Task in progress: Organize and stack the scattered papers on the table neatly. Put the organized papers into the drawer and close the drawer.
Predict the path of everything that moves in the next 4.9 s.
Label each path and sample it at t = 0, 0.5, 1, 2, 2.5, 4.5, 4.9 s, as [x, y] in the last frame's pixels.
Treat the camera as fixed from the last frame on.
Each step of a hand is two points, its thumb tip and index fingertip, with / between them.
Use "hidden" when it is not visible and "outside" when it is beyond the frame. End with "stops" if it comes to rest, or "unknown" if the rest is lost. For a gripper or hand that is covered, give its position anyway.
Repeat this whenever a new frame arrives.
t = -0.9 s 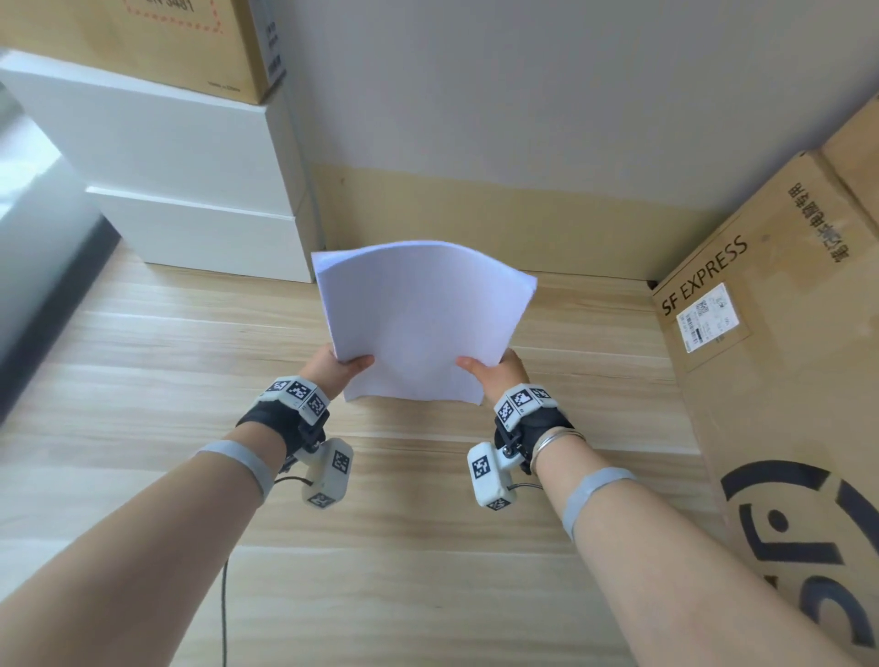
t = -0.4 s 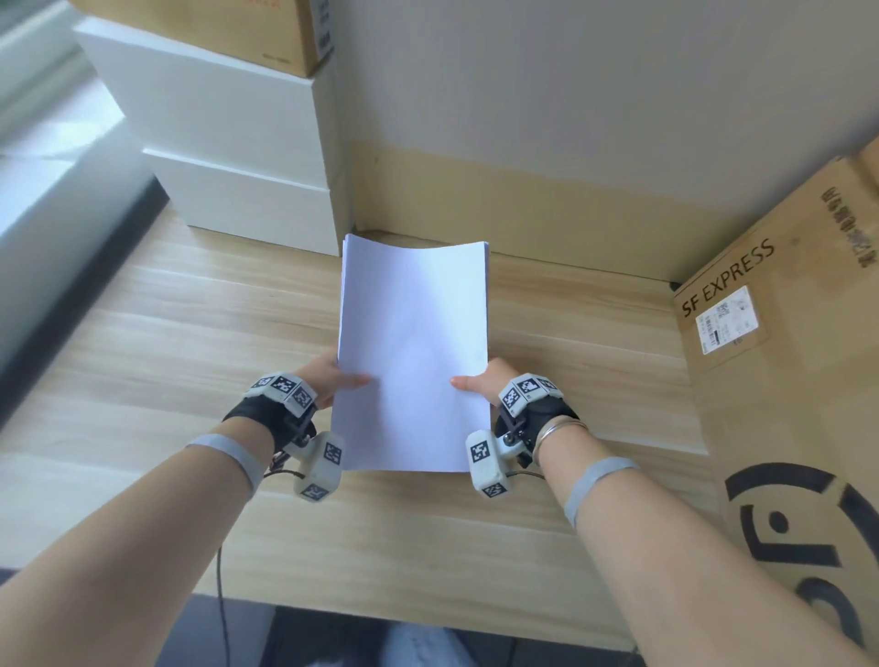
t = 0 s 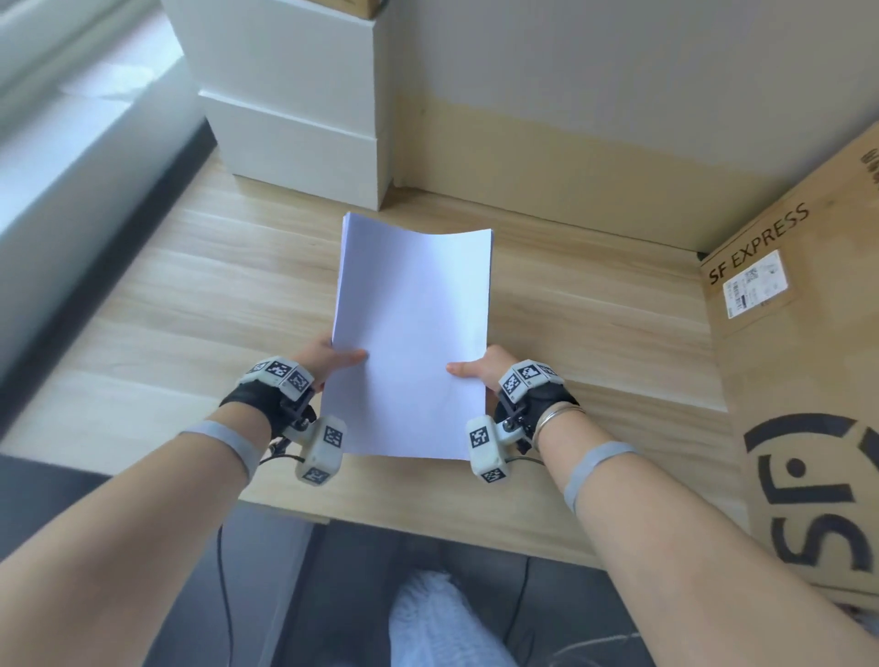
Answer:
stack of white papers: [409, 341] [275, 478] outside [142, 643] [188, 592] outside outside
grey drawer with wooden front: [247, 584] [247, 584] [247, 584] [247, 584] [247, 584] [200, 637] [216, 568]
left hand: [372, 355]/[361, 351] [226, 486]/[238, 459] [89, 641]/[111, 601] [135, 626]/[143, 582] [185, 581]/[187, 548] outside outside
right hand: [441, 368]/[466, 371] [358, 452]/[364, 443] [242, 565]/[232, 562] [258, 587]/[263, 578] [295, 549]/[280, 550] [282, 564]/[265, 575] [306, 556]/[291, 565]

